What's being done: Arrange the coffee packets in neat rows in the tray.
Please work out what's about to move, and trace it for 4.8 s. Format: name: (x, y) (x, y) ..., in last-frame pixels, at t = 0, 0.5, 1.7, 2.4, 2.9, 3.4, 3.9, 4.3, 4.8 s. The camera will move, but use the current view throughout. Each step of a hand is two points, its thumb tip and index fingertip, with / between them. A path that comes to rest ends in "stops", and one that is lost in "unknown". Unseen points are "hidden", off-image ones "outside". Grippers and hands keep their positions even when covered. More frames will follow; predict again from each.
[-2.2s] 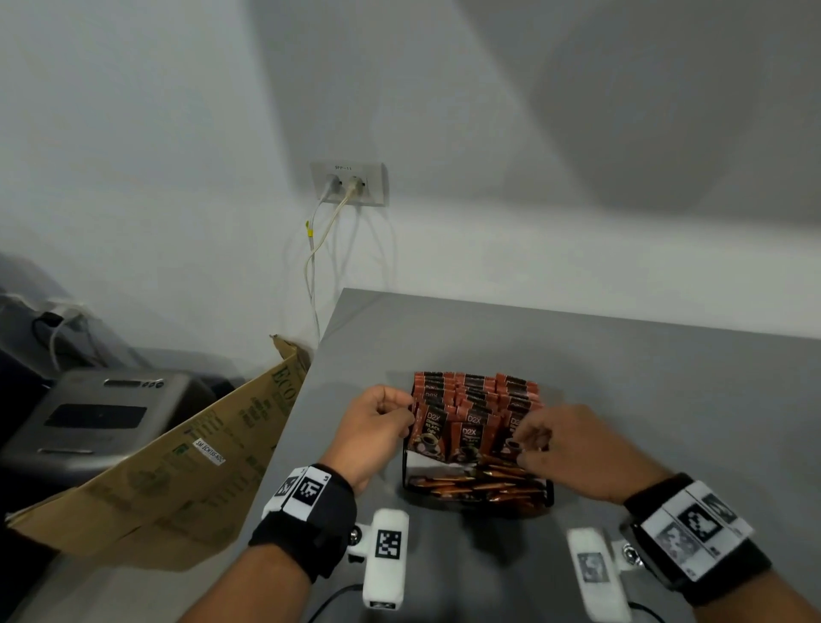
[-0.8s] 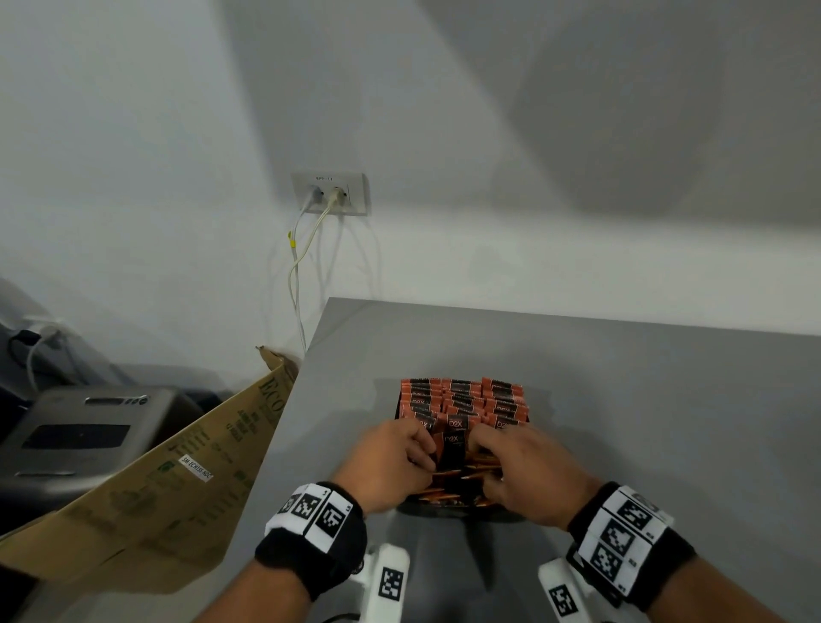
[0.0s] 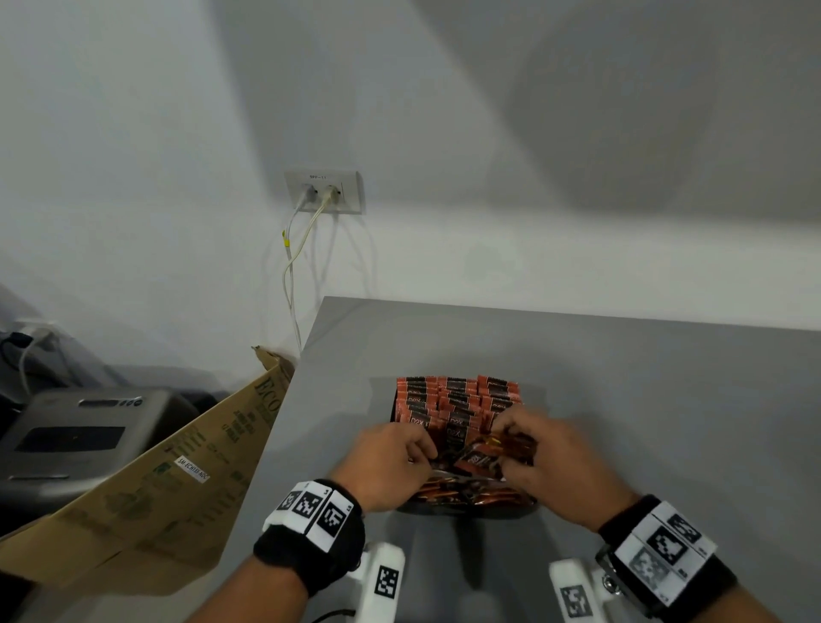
bunch of red coffee packets: (490, 452) (453, 408) (477, 425) (447, 370) (462, 402) (459, 411) (475, 386) (471, 393) (446, 385)
left hand: (425, 462)/(438, 456) (474, 402)/(493, 387) (473, 407)/(472, 375) (462, 399)/(456, 365) (471, 393)/(471, 361) (467, 362)/(474, 375) (472, 393)/(474, 356) (470, 388)/(457, 357) (452, 389)/(442, 357)
right hand: (501, 465)/(493, 446) (461, 406)/(457, 375) (540, 383)/(540, 367) (505, 358)/(490, 353) (537, 358)/(523, 350) (508, 381)/(486, 376) (511, 373)/(496, 363) (496, 395)/(478, 382) (529, 372)/(525, 370)

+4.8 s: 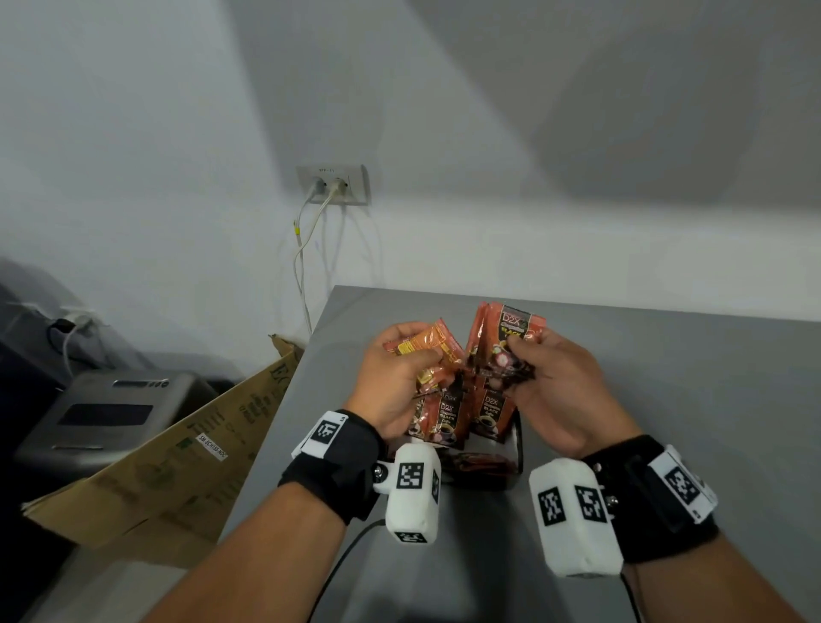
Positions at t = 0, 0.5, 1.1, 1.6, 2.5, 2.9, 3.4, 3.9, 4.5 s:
bunch of red coffee packets: (434, 355) (431, 373) (458, 349) (441, 353) (446, 369) (450, 380) (445, 362) (410, 386) (414, 394)
red and black coffee packet: hidden hidden hidden hidden hidden hidden hidden (496, 378) (491, 411)
left hand: (440, 359)/(432, 331) (428, 329)/(470, 355) (452, 347)/(439, 325) (433, 348)/(433, 337) (464, 352)/(485, 349) (464, 383)/(463, 314) (460, 377)/(465, 329) (429, 360)/(422, 336) (432, 374)/(432, 358)
right hand: (510, 342)/(505, 339) (499, 331)/(483, 323) (486, 347)/(467, 340) (521, 341)/(512, 334) (446, 365)/(454, 333) (447, 425)/(422, 347) (438, 369)/(436, 314) (516, 366)/(506, 367) (513, 406)/(497, 403)

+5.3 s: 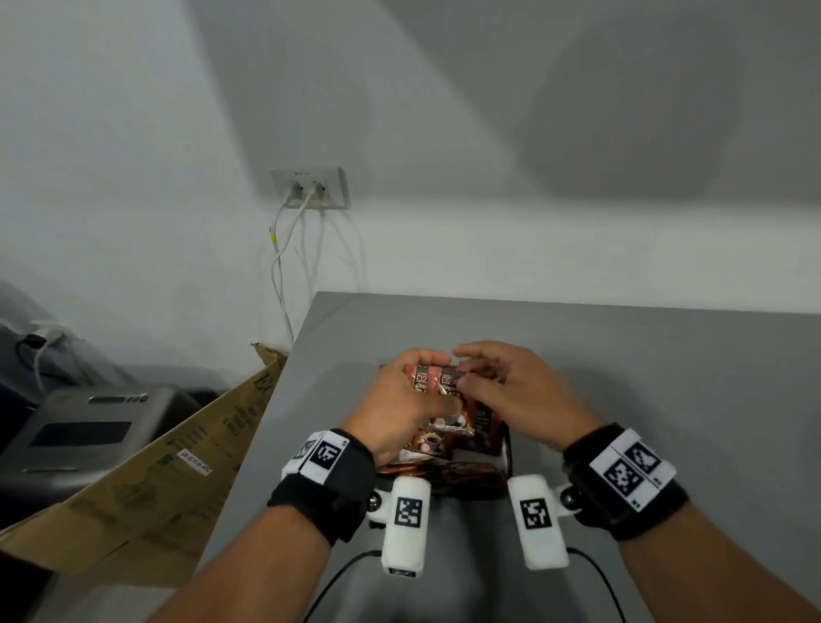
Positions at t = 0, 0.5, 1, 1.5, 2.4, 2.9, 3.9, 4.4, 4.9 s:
bunch of red coffee packets: (437, 392) (396, 400) (403, 402) (427, 395) (395, 406) (411, 390) (388, 402) (336, 404) (344, 411)
left hand: (459, 410)/(448, 367) (410, 394)/(410, 372) (413, 414)/(420, 384) (441, 413)/(431, 378) (408, 412)/(400, 377) (422, 397)/(410, 371) (409, 418)/(395, 378) (342, 389)/(341, 374) (345, 409)/(350, 385)
right hand: (459, 378)/(449, 356) (495, 414)/(478, 408) (488, 413)/(479, 405) (484, 397)/(480, 381) (492, 427)/(467, 411) (449, 376)/(439, 376) (431, 385)/(424, 376) (417, 385)/(398, 396) (418, 401)/(401, 407)

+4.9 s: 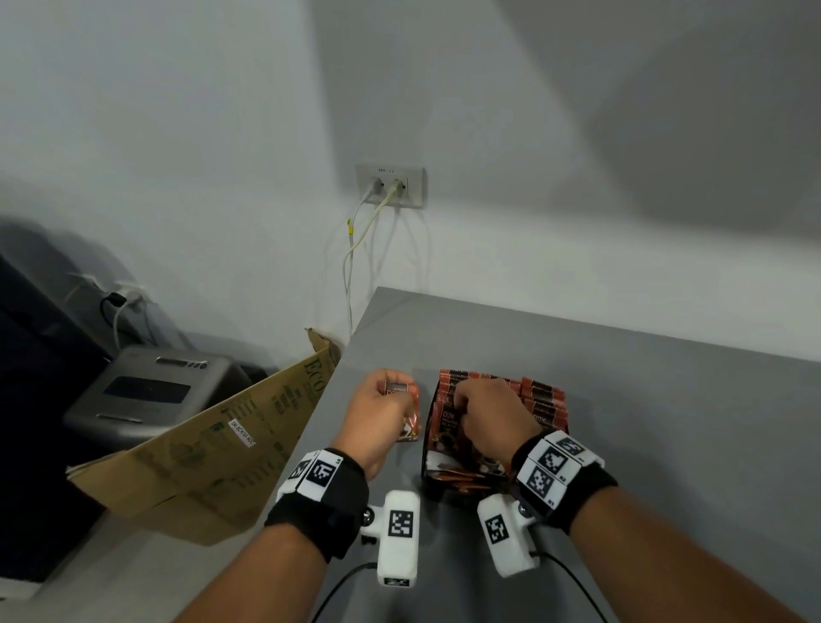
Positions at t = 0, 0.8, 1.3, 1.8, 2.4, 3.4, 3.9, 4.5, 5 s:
bunch of red coffee packets: hidden hidden hidden (456, 473) (455, 456) (465, 401) (403, 410) (406, 415) (449, 424)
left hand: (407, 409)/(415, 386) (418, 402)/(414, 383) (416, 412)/(417, 396) (423, 416)/(423, 401) (422, 424)/(425, 411) (492, 404)/(506, 379) (423, 411)/(423, 386) (428, 414)/(426, 388) (475, 423)/(478, 401)
right hand: (479, 412)/(460, 415) (475, 412)/(459, 412) (462, 431)/(453, 418) (468, 480)/(455, 459) (461, 464)/(449, 451) (453, 447)/(439, 351) (481, 451)/(465, 413) (516, 435)/(510, 424) (531, 497)/(522, 484)

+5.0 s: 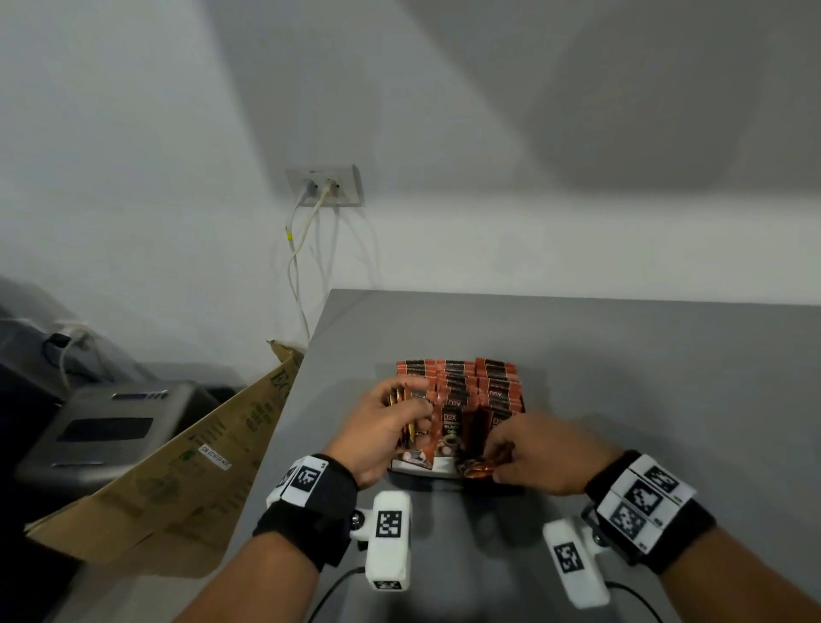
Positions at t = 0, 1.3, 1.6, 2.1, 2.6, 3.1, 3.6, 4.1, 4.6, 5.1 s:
bunch of red coffee packets: (404, 414) (452, 407) (452, 400) (420, 377) (433, 378) (445, 366) (414, 386) (435, 366) (449, 365) (434, 373)
left hand: (429, 408)/(430, 386) (476, 405)/(479, 357) (467, 397)/(471, 356) (435, 364)/(436, 328) (445, 371)/(450, 342) (452, 386)/(456, 350) (422, 377)/(430, 356) (438, 363)/(425, 355) (445, 374)/(440, 367) (436, 370)/(429, 345)
right hand: (490, 470)/(482, 459) (443, 449)/(418, 367) (439, 448)/(421, 356) (485, 355)/(473, 341) (499, 338)/(504, 318) (439, 358)/(442, 364) (491, 358)/(485, 321) (451, 365)/(449, 378) (457, 362)/(457, 349) (484, 372)/(490, 332)

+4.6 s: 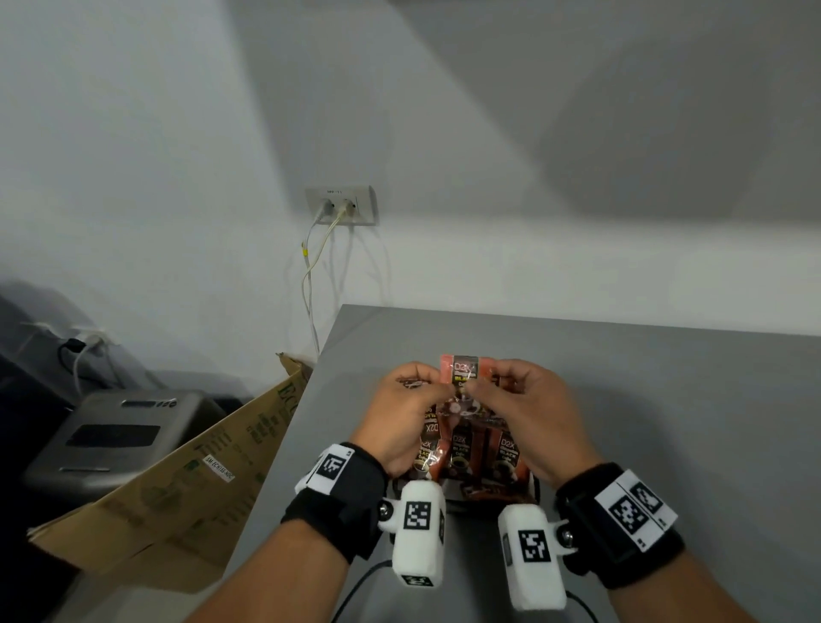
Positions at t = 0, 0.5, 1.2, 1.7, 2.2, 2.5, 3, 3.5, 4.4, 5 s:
bunch of red coffee packets: (459, 385) (443, 393) (461, 382) (429, 395) (464, 383) (465, 388) (467, 391) (462, 402) (455, 380) (425, 427)
left hand: (455, 394)/(450, 387) (446, 390)/(439, 365) (444, 375)/(434, 369) (424, 400)/(432, 372) (451, 388)/(441, 361) (443, 391)/(454, 357) (464, 381)/(456, 362) (465, 390)/(476, 391) (478, 396)/(466, 355) (441, 405)/(437, 385)
right hand: (467, 383)/(468, 370) (494, 394)/(500, 354) (474, 400)/(477, 369) (487, 381)/(495, 356) (477, 407)/(477, 371) (475, 411)/(471, 375) (474, 407)/(460, 367) (460, 460)/(455, 376) (471, 378)/(462, 352) (520, 457)/(514, 452)

